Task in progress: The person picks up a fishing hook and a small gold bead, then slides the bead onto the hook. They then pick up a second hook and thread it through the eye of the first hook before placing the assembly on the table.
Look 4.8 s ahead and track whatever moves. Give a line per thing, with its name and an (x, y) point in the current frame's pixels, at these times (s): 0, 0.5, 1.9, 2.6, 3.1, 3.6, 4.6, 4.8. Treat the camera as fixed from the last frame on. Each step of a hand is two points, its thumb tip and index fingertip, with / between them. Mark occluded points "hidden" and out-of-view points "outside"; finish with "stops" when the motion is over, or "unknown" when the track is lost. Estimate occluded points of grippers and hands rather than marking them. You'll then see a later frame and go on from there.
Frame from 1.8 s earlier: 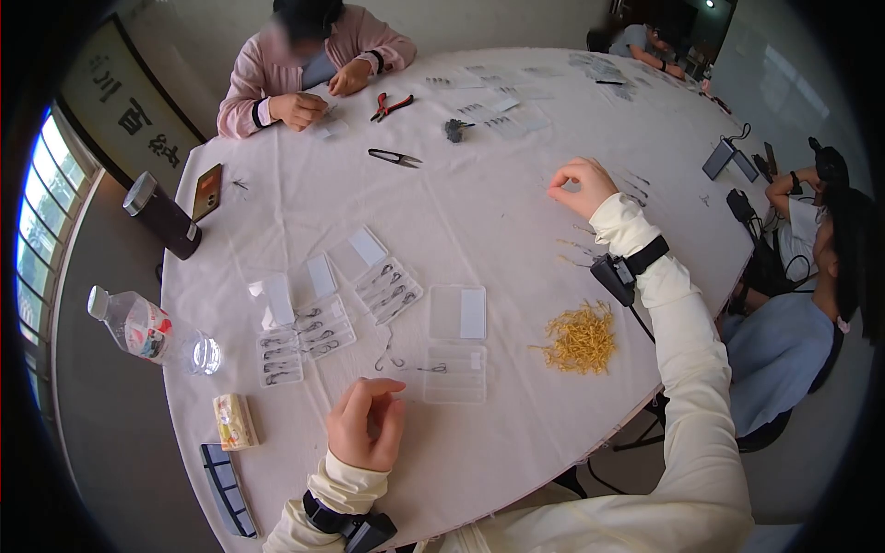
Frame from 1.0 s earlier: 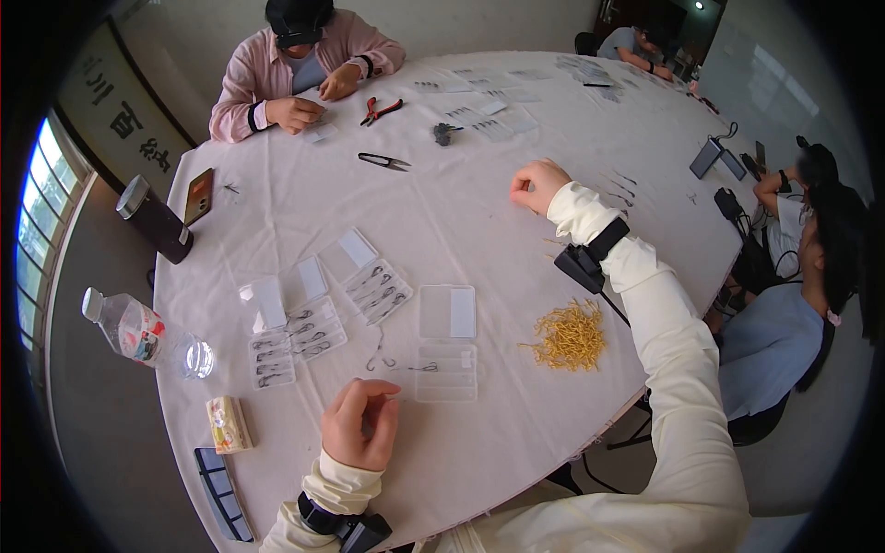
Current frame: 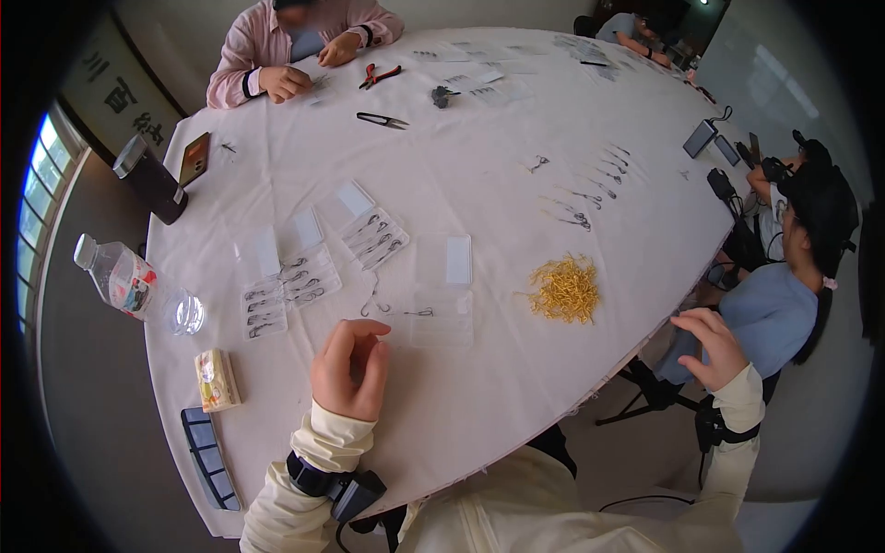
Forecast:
dark fishing hook rig with line: (420, 312) (420, 312) hidden hidden (384, 324) stops
small gold bead: hidden hidden (385, 329) (356, 322) (367, 325) (371, 325) (375, 328) (383, 334)
left hand: (377, 345)/(380, 336) (340, 332)/(342, 310) (377, 341)/(378, 337) (359, 330)/(362, 322) (369, 335)/(370, 327) (370, 337)/(371, 327) (372, 336)/(376, 328) (379, 342)/(380, 336)
right hand: (679, 364)/(685, 349) (536, 302)/(532, 286) (400, 325)/(396, 309) (400, 308)/(404, 302) (390, 321)/(398, 318) (394, 324)/(401, 319) (395, 327)/(403, 323) (390, 328)/(390, 321)

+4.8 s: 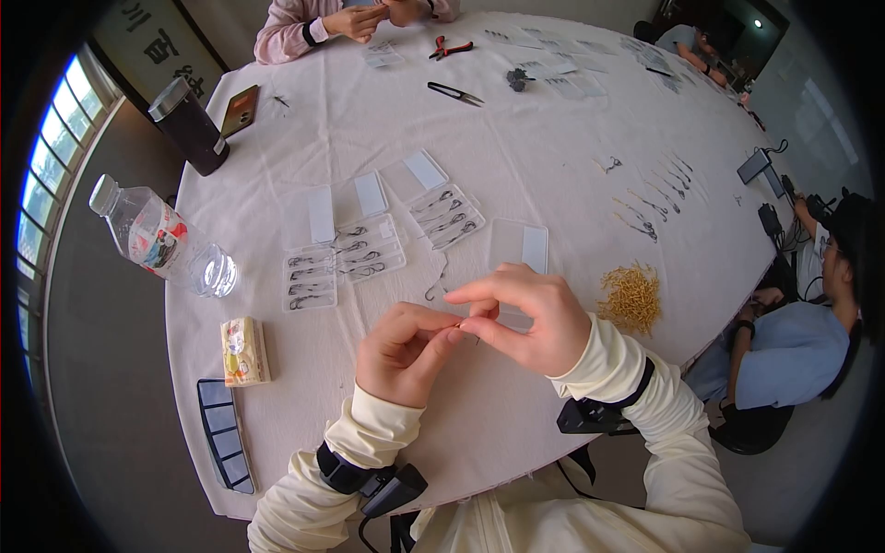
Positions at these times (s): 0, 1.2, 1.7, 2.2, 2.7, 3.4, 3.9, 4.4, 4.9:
dark fishing hook rig with line: (463, 318) (462, 318) (464, 341) (456, 324) (456, 331) (454, 334) (452, 336) (458, 317) (452, 336)
left hand: (453, 334)/(454, 327) (459, 337)/(458, 332) (462, 338)/(454, 339) (455, 332)/(450, 336) (447, 326)/(443, 335) (454, 335)/(447, 339) (441, 329)/(437, 335) stops

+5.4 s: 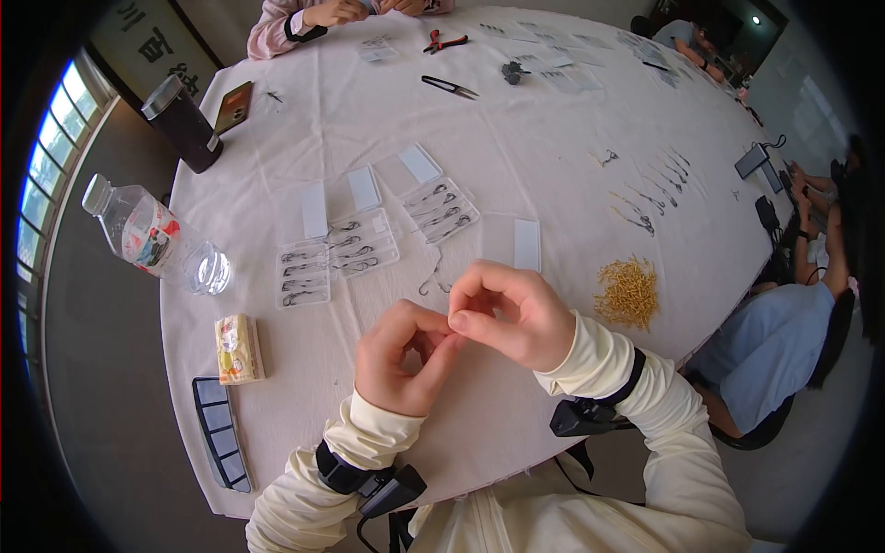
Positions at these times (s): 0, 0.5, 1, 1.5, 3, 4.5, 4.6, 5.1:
dark fishing hook rig with line: (453, 335) (460, 338) (463, 345) (425, 316) (438, 327) (446, 325) (452, 322) (450, 316)
small gold bead: hidden hidden hidden (421, 312) (436, 327) hidden hidden hidden
left hand: (453, 337)/(448, 332) (455, 329)/(448, 325) (458, 343)/(455, 344) (408, 306)/(409, 307) (417, 316)/(417, 311) (429, 325)/(425, 321) (428, 322)/(425, 321) (439, 325)/(438, 324)
right hand: (456, 323)/(460, 320) (465, 320)/(467, 318) (464, 332)/(470, 329) (462, 321)/(452, 317) (450, 328)/(438, 327) (458, 322)/(454, 330) (462, 324)/(460, 324) (463, 311)/(461, 304)

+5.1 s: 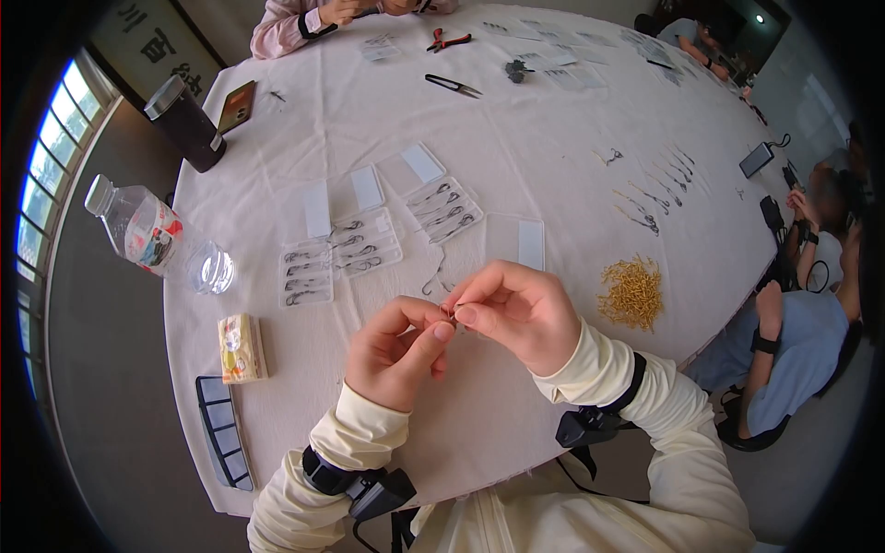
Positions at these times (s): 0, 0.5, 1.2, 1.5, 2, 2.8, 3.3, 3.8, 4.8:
dark fishing hook rig with line: (452, 317) (449, 322) (449, 317) (448, 320) (450, 321) (455, 323) (469, 327) (444, 325) (452, 324)
left hand: (441, 326)/(441, 324) (437, 324)/(434, 325) (443, 328)/(440, 327) (441, 327)/(438, 326) (441, 329)/(439, 327) (442, 334)/(446, 328) (452, 349)/(453, 341) (426, 333)/(428, 328) (434, 330)/(436, 328)
right hand: (466, 312)/(464, 305) (462, 314)/(457, 307) (464, 318)/(467, 309) (466, 320)/(468, 315) (468, 323)/(472, 317) (470, 325)/(477, 317) (476, 333)/(497, 320) (479, 324)/(477, 325) (469, 313)/(460, 320)

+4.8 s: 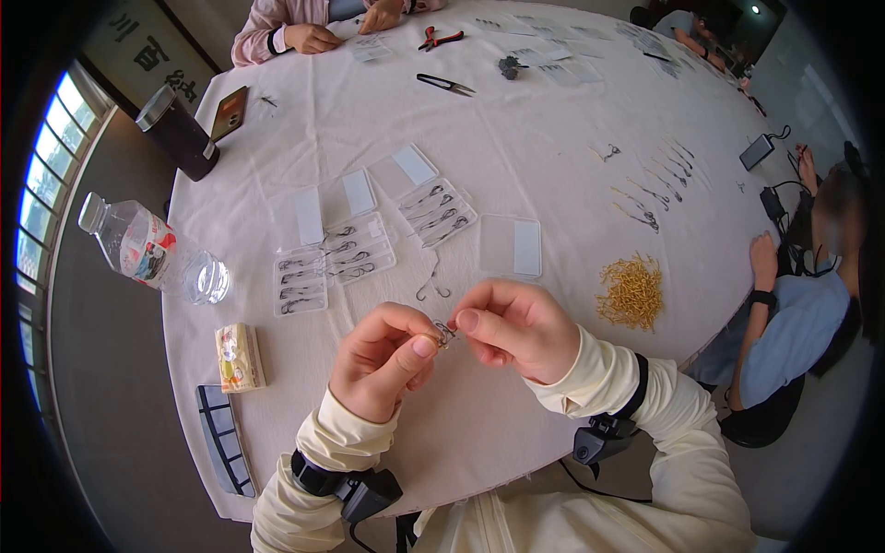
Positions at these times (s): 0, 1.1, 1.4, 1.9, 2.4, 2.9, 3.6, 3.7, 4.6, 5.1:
left hand: (425, 339)/(428, 337) (433, 342)/(433, 339) (440, 350)/(442, 344) (440, 349)/(442, 343) (430, 343)/(430, 341) (440, 349)/(439, 344) (421, 340)/(423, 337) (421, 341)/(423, 336) (430, 340)/(434, 339) (420, 333)/(430, 332)
right hand: (461, 322)/(452, 328) (464, 337)/(467, 322) (467, 338)/(467, 326) (465, 337)/(458, 323) (460, 340)/(452, 345) (468, 330)/(461, 327) (455, 349)/(433, 330) (456, 346)/(439, 331) (463, 339)/(449, 326) (465, 330)/(441, 316)

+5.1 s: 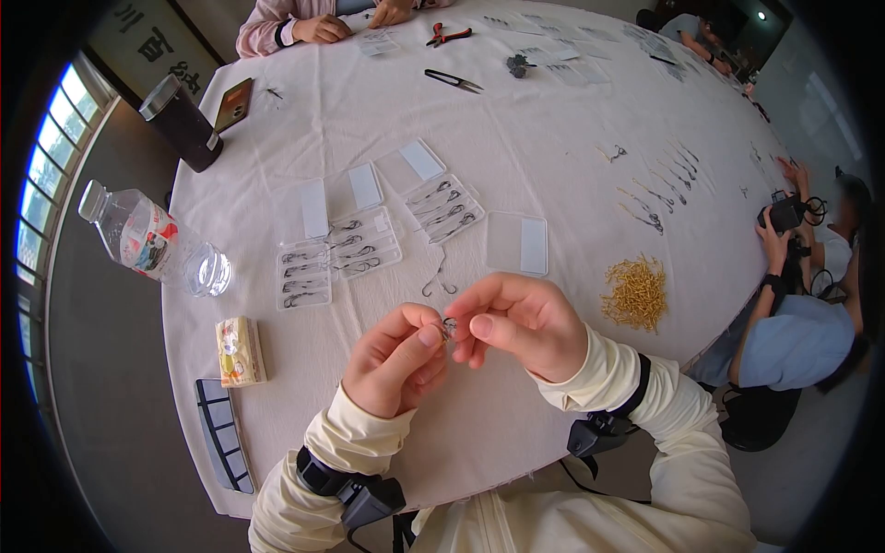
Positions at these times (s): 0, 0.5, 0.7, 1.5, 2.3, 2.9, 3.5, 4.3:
right hand: (474, 327)/(450, 313) (455, 343)/(439, 317) (457, 343)/(442, 319) (464, 334)/(472, 323) (471, 319)/(466, 316) (458, 331)/(457, 329) (461, 322)/(457, 319) (459, 340)/(472, 330)

